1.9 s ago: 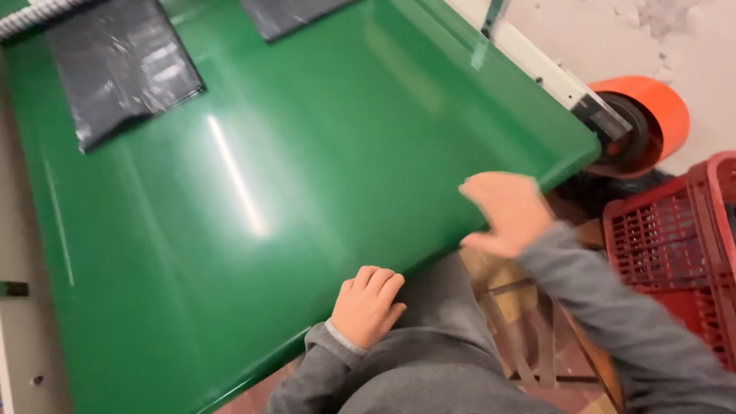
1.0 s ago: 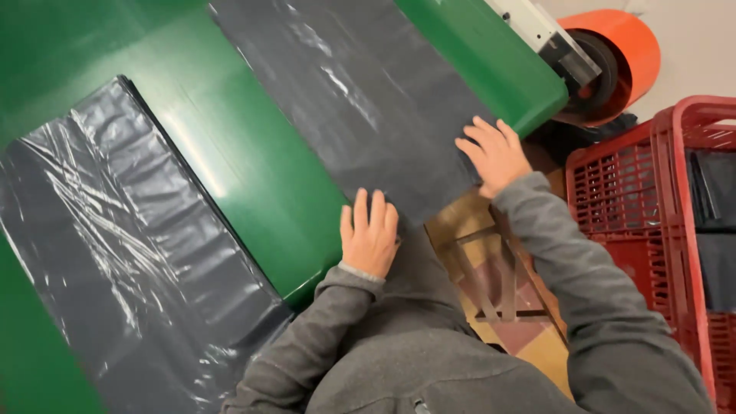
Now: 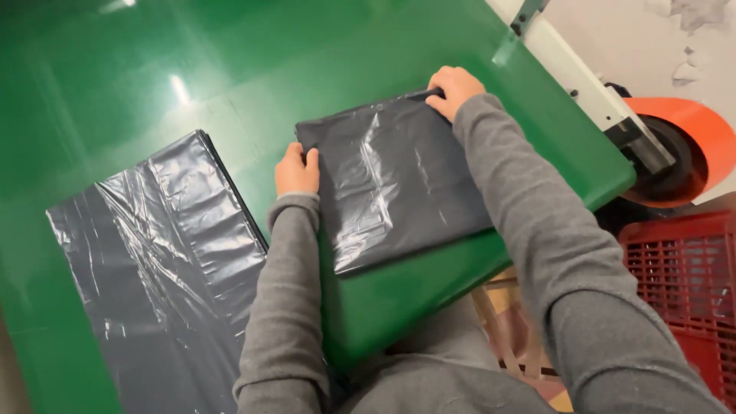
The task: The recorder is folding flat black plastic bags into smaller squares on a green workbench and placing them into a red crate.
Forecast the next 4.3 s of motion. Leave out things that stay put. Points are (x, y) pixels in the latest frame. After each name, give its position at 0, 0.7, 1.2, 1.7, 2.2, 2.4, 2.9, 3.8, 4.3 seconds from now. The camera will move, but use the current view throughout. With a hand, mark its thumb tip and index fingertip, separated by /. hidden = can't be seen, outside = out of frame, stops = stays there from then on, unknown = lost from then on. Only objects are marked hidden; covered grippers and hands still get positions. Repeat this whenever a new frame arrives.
black plastic bag: (391, 181) (400, 166) (432, 172) (458, 207) (450, 215) (452, 222) (471, 212) (416, 247) (416, 247)
black plastic bag: (167, 282) (167, 282) (167, 282) (167, 282) (167, 282) (167, 282) (167, 282) (132, 353) (189, 261)
left hand: (314, 150)/(304, 152) (319, 145)/(355, 143) (350, 171)/(342, 165) (413, 268)/(411, 263) (417, 205)/(404, 205) (421, 199)/(399, 198) (389, 250)/(379, 238) outside (60, 278)/(45, 273)
right hand: (428, 101)/(433, 92) (445, 103)/(443, 88) (507, 192)/(502, 188) (434, 267)/(427, 250) (476, 247)/(475, 242) (482, 240)/(505, 238) (419, 236)/(409, 203) (292, 402)/(268, 392) (224, 186)/(236, 174)

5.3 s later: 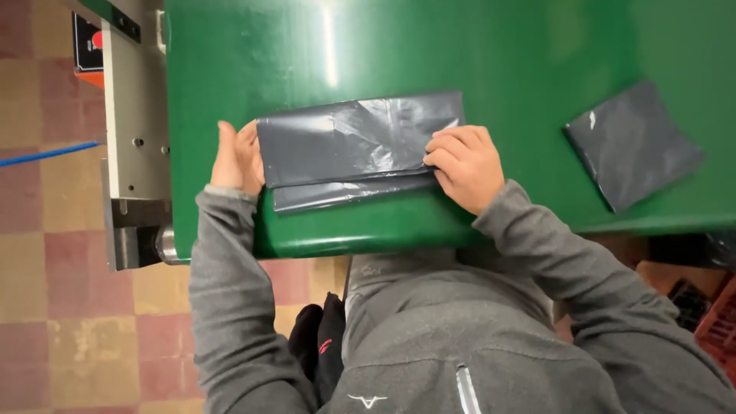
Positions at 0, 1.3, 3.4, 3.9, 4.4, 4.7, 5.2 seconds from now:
black plastic bag: (633, 145) (633, 145) outside outside hidden hidden hidden
black plastic bag: (359, 149) (391, 174) outside outside hidden hidden hidden
black plastic bag: hidden hidden hidden hidden outside outside (715, 130)
left hand: (214, 123)/(281, 116) (357, 169)/(334, 168) unknown
right hand: (436, 167)/(430, 163) (420, 203)/(411, 195) outside outside outside (665, 297)/(707, 242) (694, 265)/(722, 219)

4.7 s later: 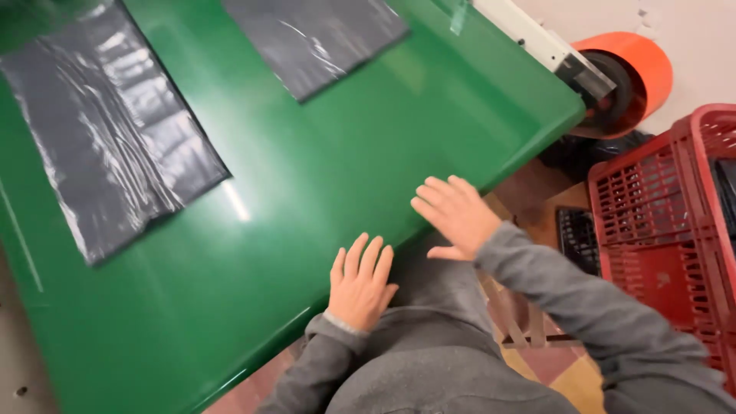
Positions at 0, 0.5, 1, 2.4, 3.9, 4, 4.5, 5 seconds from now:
black plastic bag: (316, 34) (337, 131) (276, 174) (281, 191) (344, 173) (346, 167) (333, 133) (333, 133)
black plastic bag: (113, 129) (113, 129) (113, 129) (113, 129) (113, 129) (113, 129) (113, 129) (142, 254)
left hand: (394, 288)/(387, 247) (387, 252)/(372, 220) (242, 232)/(240, 232) (179, 211)/(237, 191) (304, 160)/(319, 183) (315, 165)/(309, 174) (290, 246)/(284, 261) (118, 401)/(139, 388)
right hand: (434, 253)/(423, 198) (455, 213)/(436, 173) (406, 145)/(402, 132) (336, 145)/(327, 136) (378, 189)/(368, 189) (380, 173)/(365, 170) (366, 234)/(358, 207) (252, 314)/(223, 313)

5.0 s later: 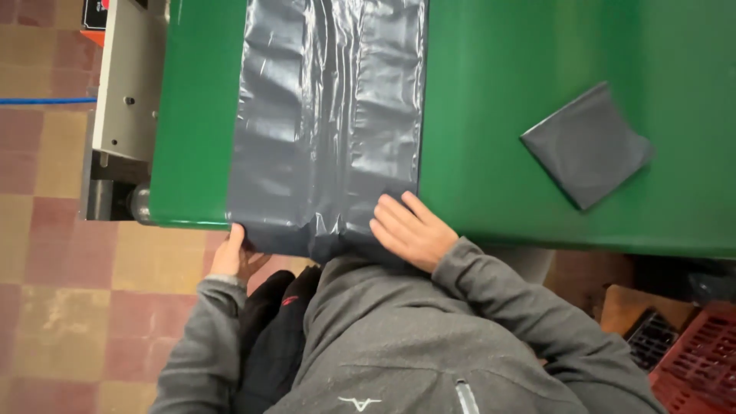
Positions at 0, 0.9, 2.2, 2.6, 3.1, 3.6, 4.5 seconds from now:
black plastic bag: (588, 146) (588, 146) (588, 146) (588, 146) (588, 146) (588, 146) (557, 134)
black plastic bag: (328, 121) (365, 135) (406, 126) (424, 153) (422, 153) (424, 160) (583, 127)
left hand: (238, 225)/(251, 224) (297, 96)/(294, 95) (299, 121)/(304, 105) (355, 220)/(349, 215) (362, 78)/(389, 109) (388, 139)/(374, 131) (572, 97)/(548, 87)
right hand: (394, 237)/(377, 220) (449, 100)/(453, 110) (481, 171)/(470, 160) (393, 219)/(380, 191) (426, 207)/(415, 202) (444, 184)/(429, 170) (610, 136)/(677, 115)

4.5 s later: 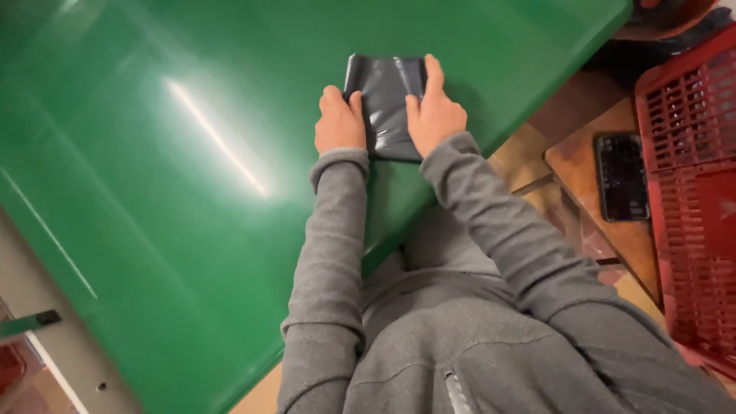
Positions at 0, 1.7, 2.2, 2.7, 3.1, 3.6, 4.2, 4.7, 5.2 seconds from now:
black plastic bag: (388, 113) outside outside hidden hidden hidden hidden hidden hidden
black plastic bag: (386, 103) outside outside hidden hidden hidden hidden hidden hidden
black plastic bag: hidden hidden hidden (417, 66) (388, 85) (350, 123) (344, 93) (322, 80) (334, 87)
right hand: (411, 96)/(439, 52) outside outside unknown

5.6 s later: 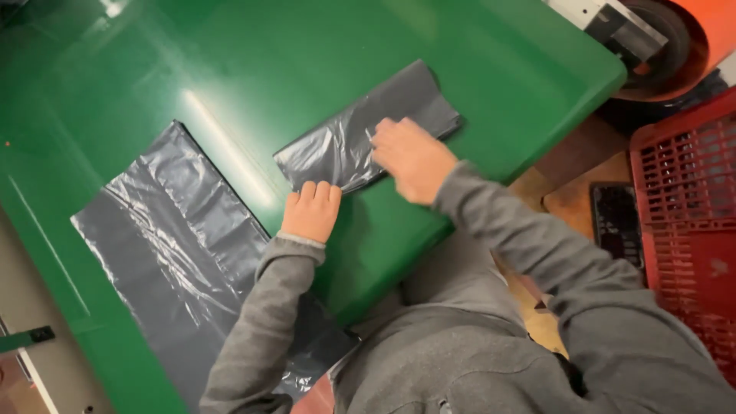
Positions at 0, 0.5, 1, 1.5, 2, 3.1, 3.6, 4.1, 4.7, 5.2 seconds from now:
black plastic bag: (366, 132) (381, 162) (380, 160) (344, 166) (322, 175) stops
black plastic bag: (184, 259) (184, 259) (184, 259) (184, 259) (153, 297) (221, 257) (190, 267) (185, 272) (216, 303) (229, 246)
left hand: (337, 204)/(331, 200) (351, 167)/(349, 185) (355, 164)/(337, 162) (227, 394)/outside outside (102, 274)/(65, 259) outside/(84, 286) (139, 366)/(134, 368) (125, 289)/(184, 307) (176, 264)/(167, 273)
right hand: (400, 177)/(381, 156) (416, 184)/(405, 175) (360, 192)/(356, 170) (334, 216)/(318, 171) (248, 360)/(211, 367) (203, 190)/(200, 172) (215, 261)/(195, 261) (206, 294)/(183, 286) (216, 365)/(196, 359) (245, 256)/(238, 263)

